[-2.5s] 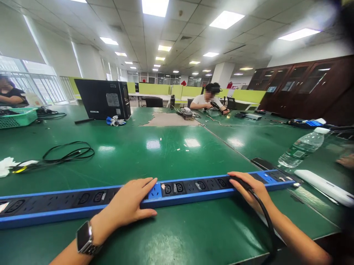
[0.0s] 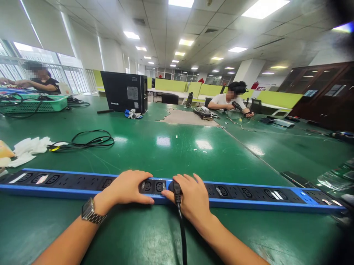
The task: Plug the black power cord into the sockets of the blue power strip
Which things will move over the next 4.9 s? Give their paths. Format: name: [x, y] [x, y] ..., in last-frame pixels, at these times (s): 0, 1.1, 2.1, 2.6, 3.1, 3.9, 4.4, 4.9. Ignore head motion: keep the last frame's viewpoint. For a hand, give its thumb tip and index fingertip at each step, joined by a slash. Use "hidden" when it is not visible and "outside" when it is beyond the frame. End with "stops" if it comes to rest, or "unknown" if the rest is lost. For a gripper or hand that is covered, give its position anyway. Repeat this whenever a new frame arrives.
black power cord with plug: [177, 192] [224, 188] [223, 195] [228, 192] [280, 198] [273, 200] [297, 184] [223, 190]
right hand: [165, 190]/[171, 180] [216, 187]/[215, 181] [212, 191]/[214, 185] [217, 187]/[221, 180] [269, 189]/[265, 185] [257, 187]/[253, 182] [283, 173]/[266, 171] [210, 180]/[207, 180]

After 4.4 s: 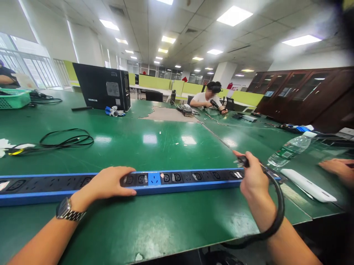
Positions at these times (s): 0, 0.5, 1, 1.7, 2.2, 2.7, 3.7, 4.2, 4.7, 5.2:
black power cord with plug: [246, 163] [197, 175] [195, 174] [192, 178] [161, 179] [155, 182] [106, 177] [111, 176] [110, 174] [108, 175]
left hand: [134, 192]/[136, 173] [134, 192]/[135, 172] [134, 193]/[136, 172] [134, 192]/[136, 173] [134, 193]/[136, 173] [134, 193]/[136, 170] [113, 176]/[113, 167] [115, 177]/[121, 165] [117, 175]/[119, 166] [116, 176]/[115, 168]
right hand: [237, 155]/[228, 155] [186, 168]/[184, 169] [184, 168]/[185, 167] [183, 180]/[187, 171] [152, 177]/[156, 173] [151, 187]/[156, 173] [170, 186]/[179, 169] stops

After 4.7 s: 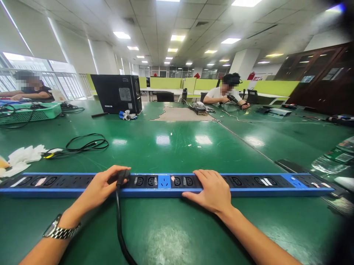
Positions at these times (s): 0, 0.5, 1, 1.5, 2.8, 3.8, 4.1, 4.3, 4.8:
black power cord with plug: [121, 178] [120, 179] [119, 180] [121, 182] [117, 180] [164, 183] [175, 180] [226, 176] [219, 184]
left hand: [128, 180]/[130, 170] [126, 180]/[126, 172] [127, 181]/[125, 172] [128, 185]/[129, 175] [126, 183]/[128, 171] [159, 192]/[163, 170] [160, 192]/[163, 173] stops
right hand: [183, 192]/[194, 175] [183, 192]/[194, 174] [183, 192]/[194, 174] [183, 192]/[194, 174] [183, 192]/[193, 174] [171, 194]/[178, 174] [168, 173]/[171, 168] [215, 167]/[214, 163] [210, 177]/[209, 173]

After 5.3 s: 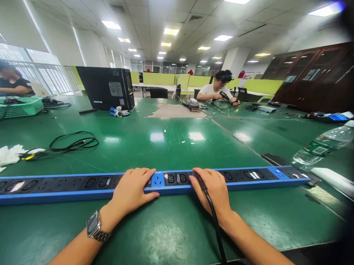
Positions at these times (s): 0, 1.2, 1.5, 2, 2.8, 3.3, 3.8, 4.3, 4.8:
black power cord with plug: [200, 182] [260, 166] [253, 177] [254, 179] [261, 177] [206, 177] [205, 177] [201, 179] [199, 180]
left hand: [155, 193]/[155, 171] [156, 192]/[156, 172] [157, 192]/[156, 172] [156, 192]/[156, 172] [156, 193]/[156, 172] [156, 194]/[156, 172] [156, 194]/[156, 172] [157, 193]/[157, 172] [195, 185]/[195, 169]
right hand: [193, 177]/[193, 171] [252, 157]/[246, 155] [243, 168]/[238, 167] [242, 169]/[236, 168] [249, 165]/[241, 164] [194, 170]/[191, 172] [194, 168]/[192, 171] [188, 177]/[192, 168] [192, 184]/[201, 165]

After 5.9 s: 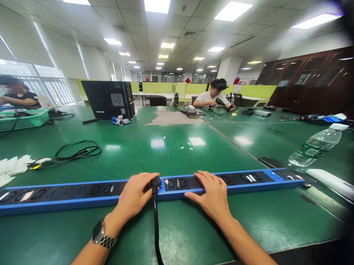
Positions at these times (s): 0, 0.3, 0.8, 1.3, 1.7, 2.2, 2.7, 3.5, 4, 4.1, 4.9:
black power cord with plug: [155, 185] [160, 189] [160, 189] [109, 188] [116, 192] [159, 186] [159, 186] [211, 183] [198, 186] [198, 185] [178, 161]
left hand: [153, 187]/[159, 176] [155, 195]/[164, 178] [161, 188]/[163, 178] [119, 187]/[118, 177] [123, 198]/[124, 178] [159, 186]/[162, 178] [153, 195]/[159, 170] [157, 197]/[159, 169] [157, 198]/[158, 170] [159, 198]/[160, 172] [176, 162]/[180, 150]
right hand: [185, 190]/[194, 175] [185, 190]/[195, 175] [185, 190]/[194, 175] [185, 191]/[194, 175] [185, 190]/[195, 175] [185, 190]/[195, 175] [160, 191]/[165, 177] [203, 180]/[202, 174] [191, 183]/[190, 176] [190, 187]/[191, 176] [192, 190]/[201, 173]

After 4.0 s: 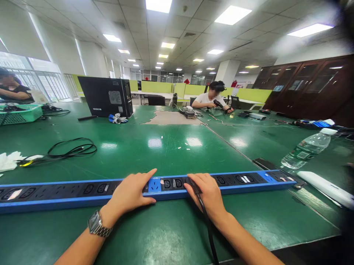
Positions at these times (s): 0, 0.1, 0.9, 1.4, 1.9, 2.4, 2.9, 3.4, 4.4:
black power cord with plug: [194, 187] [194, 186] [174, 161] [155, 187] [154, 188] [112, 175] [111, 192] [107, 188] [165, 185]
left hand: [152, 198]/[154, 170] [154, 198]/[156, 172] [172, 162]/[176, 150] [152, 187]/[161, 178] [155, 193]/[158, 174] [122, 172]/[120, 163] [119, 193]/[120, 180] [117, 188]/[119, 175] [152, 195]/[154, 167]
right hand: [186, 183]/[186, 177] [185, 188]/[187, 176] [187, 190]/[196, 174] [186, 191]/[196, 174] [174, 196]/[179, 179] [177, 190]/[179, 179] [177, 189]/[179, 179] [177, 189]/[179, 179] [157, 176]/[158, 173]

